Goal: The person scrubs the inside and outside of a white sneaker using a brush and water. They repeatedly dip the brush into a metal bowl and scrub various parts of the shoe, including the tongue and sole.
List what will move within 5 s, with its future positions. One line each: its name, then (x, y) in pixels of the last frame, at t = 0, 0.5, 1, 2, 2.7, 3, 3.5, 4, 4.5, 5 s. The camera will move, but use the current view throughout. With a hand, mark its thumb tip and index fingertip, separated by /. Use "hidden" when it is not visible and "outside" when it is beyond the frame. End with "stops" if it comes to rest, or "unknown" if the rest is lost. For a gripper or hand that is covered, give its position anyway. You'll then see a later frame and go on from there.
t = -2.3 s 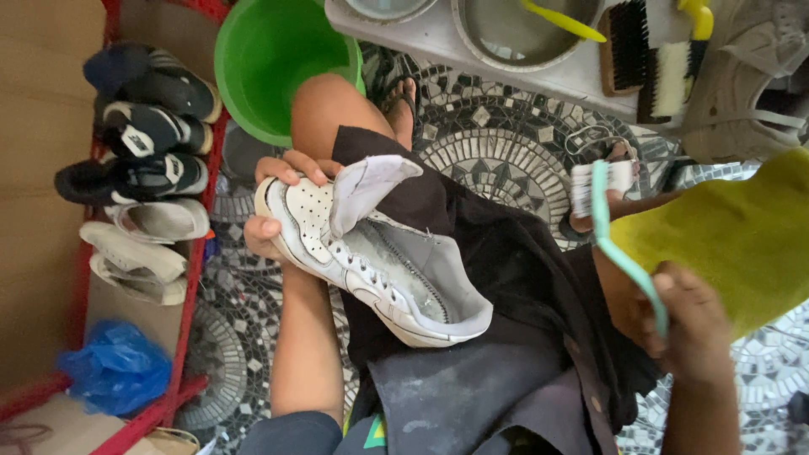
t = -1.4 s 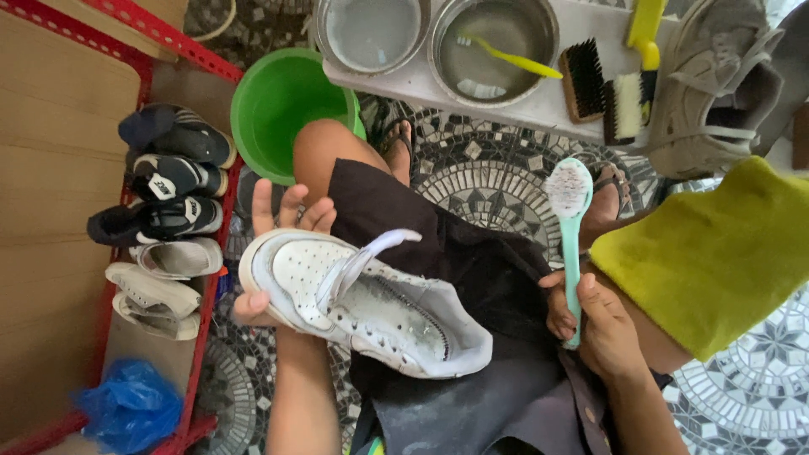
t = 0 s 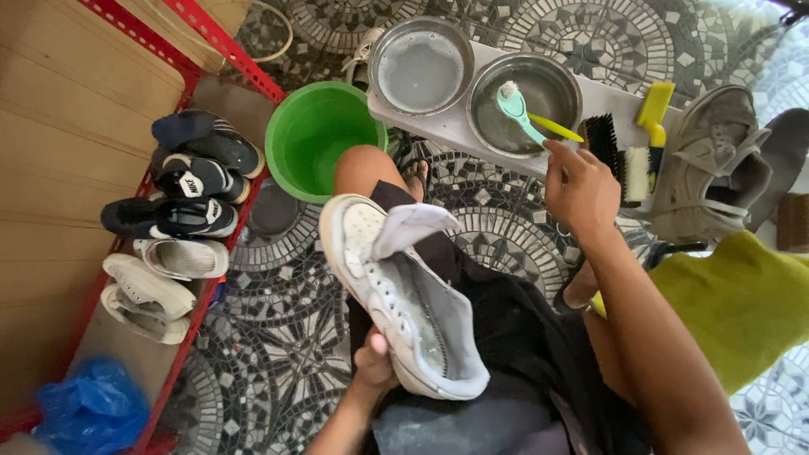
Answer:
white Nike sneaker: (402, 298) (315, 253) (297, 243) (319, 231) (335, 227) (367, 221) (377, 216) (363, 212) (371, 213) (358, 215)
mint green long-handled brush: (532, 130) (538, 131) (531, 126) (442, 99) (508, 217) (469, 280) (483, 247) (472, 264) (473, 279) (487, 280)
left hand: (374, 342)/(405, 300) (272, 299)/(328, 209) (260, 252)/(299, 217) (272, 225)/(300, 199) (302, 224)/(328, 207) (351, 229)/(361, 214) (360, 217)/(365, 206) (340, 211)/(375, 227) (354, 226)/(364, 205) (336, 227)/(360, 208)
right hand: (552, 161)/(542, 149) (562, 158)/(554, 142) (558, 148)/(548, 133) (463, 118)/(455, 108) (540, 236)/(522, 230) (505, 299)/(493, 291) (514, 276)/(509, 270) (512, 292)/(505, 295) (511, 297)/(499, 283) (525, 296)/(511, 286)

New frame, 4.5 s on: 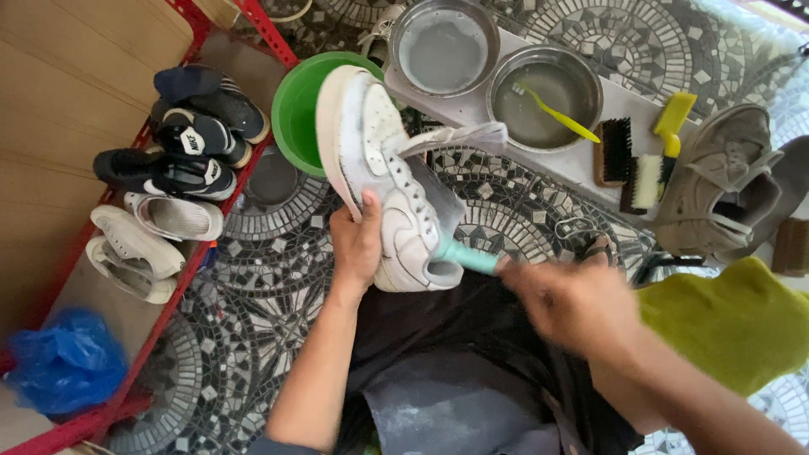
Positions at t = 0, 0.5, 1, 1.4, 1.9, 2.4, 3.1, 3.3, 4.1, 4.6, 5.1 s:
white Nike sneaker: (384, 183) (370, 183) (371, 186) (372, 187) (374, 184) (372, 186) (364, 181) (364, 183) (376, 171) (409, 184) (408, 177)
mint green long-handled brush: (480, 262) (495, 264) (493, 282) (509, 260) (630, 273) (608, 124) (547, 52) (513, 49) (574, 263) (541, 268) (521, 285)
left hand: (368, 193)/(376, 175) (349, 192)/(371, 178) (322, 193)/(349, 157) (314, 185)/(344, 148) (315, 173)/(342, 141) (315, 177)/(334, 144) (309, 175)/(340, 143) (308, 176)/(333, 145) (335, 164)/(358, 138) (373, 176)/(392, 164) (377, 155)/(397, 149)
right hand: (518, 283)/(506, 268) (532, 283)/(518, 273) (535, 308)/(524, 293) (559, 279)/(538, 272) (596, 276)/(581, 275) (570, 105)/(556, 109) (507, 26)/(496, 39) (476, 38)/(470, 59) (518, 243)/(507, 243) (469, 235)/(460, 243) (454, 268)/(442, 271)

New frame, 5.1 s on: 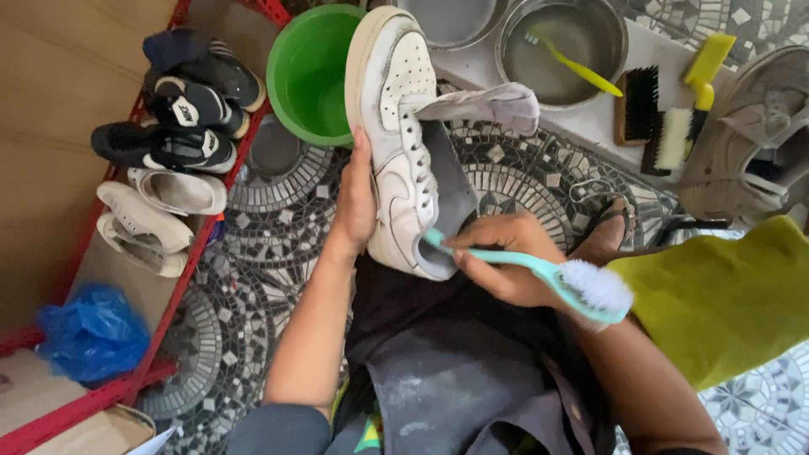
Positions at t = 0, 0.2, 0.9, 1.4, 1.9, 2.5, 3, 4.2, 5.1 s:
white Nike sneaker: (403, 148) (408, 154) (417, 154) (420, 153) (414, 151) (419, 146) (417, 145) stops
mint green long-handled brush: (526, 262) (527, 274) (528, 214) (519, 259) (518, 258) (514, 262) (528, 256) (506, 278) (521, 256)
left hand: (367, 125)/(392, 117) (373, 128)/(377, 109) (383, 128)/(396, 122) (386, 128)/(404, 121) (376, 135)/(390, 128) (377, 128)/(396, 126) (379, 126)/(408, 142) (370, 128)/(408, 151) (371, 134)/(410, 150)
right hand: (455, 245)/(442, 248) (445, 258)/(437, 258) (471, 219)/(471, 225) (473, 232)/(466, 237) (465, 236)/(452, 240) (466, 235)/(452, 241) (475, 217)/(464, 221) (460, 243)/(459, 251) (467, 222)/(470, 231)

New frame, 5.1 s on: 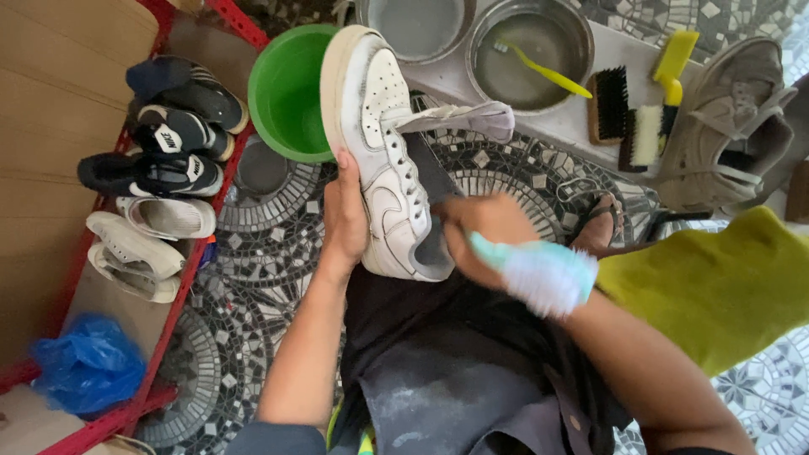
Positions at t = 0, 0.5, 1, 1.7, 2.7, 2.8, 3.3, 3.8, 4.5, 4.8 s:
white Nike sneaker: (384, 157) (383, 150) (377, 150) (373, 149) (360, 153) (360, 153) (367, 161) (363, 157) (373, 151) (384, 152)
mint green long-handled brush: (501, 257) (488, 276) (506, 246) (528, 238) (592, 67) (595, 52) (487, 18) (488, 33) (557, 253) (499, 297)
left hand: (339, 146)/(384, 158) (337, 141)/(376, 149) (340, 146)/(384, 156) (329, 143)/(369, 144) (302, 125)/(327, 109) (305, 129)/(328, 111) (308, 147)/(332, 122) (305, 146)/(329, 121) (323, 143)/(351, 131) (340, 149)/(370, 142)
right hand: (446, 226)/(449, 235) (439, 252)/(446, 261) (448, 228)/(449, 236) (464, 233)/(442, 238) (544, 61)/(531, 54) (543, 56)/(528, 49) (457, 18)/(445, 18) (455, 15)/(445, 9) (488, 235)/(466, 227) (443, 255)/(444, 267)

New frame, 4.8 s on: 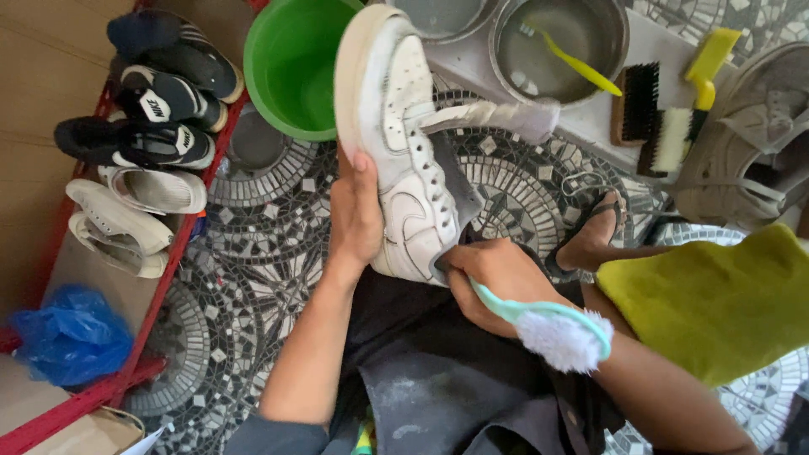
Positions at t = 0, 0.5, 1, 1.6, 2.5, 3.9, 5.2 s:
mint green long-handled brush: (512, 310) (514, 282) (510, 294) (500, 300) (521, 274) (520, 316) (498, 316)
left hand: (355, 148)/(385, 136) (344, 140)/(391, 150) (349, 136)/(385, 140) (341, 139)/(385, 138) (350, 148)/(364, 124) (348, 143)/(351, 115) (348, 150)/(361, 118)
right hand: (455, 262)/(455, 274) (463, 231)/(455, 242) (456, 251)/(454, 258) (454, 251)/(450, 261) (458, 242)/(458, 251) (467, 247)/(463, 252) (453, 263)/(457, 270)

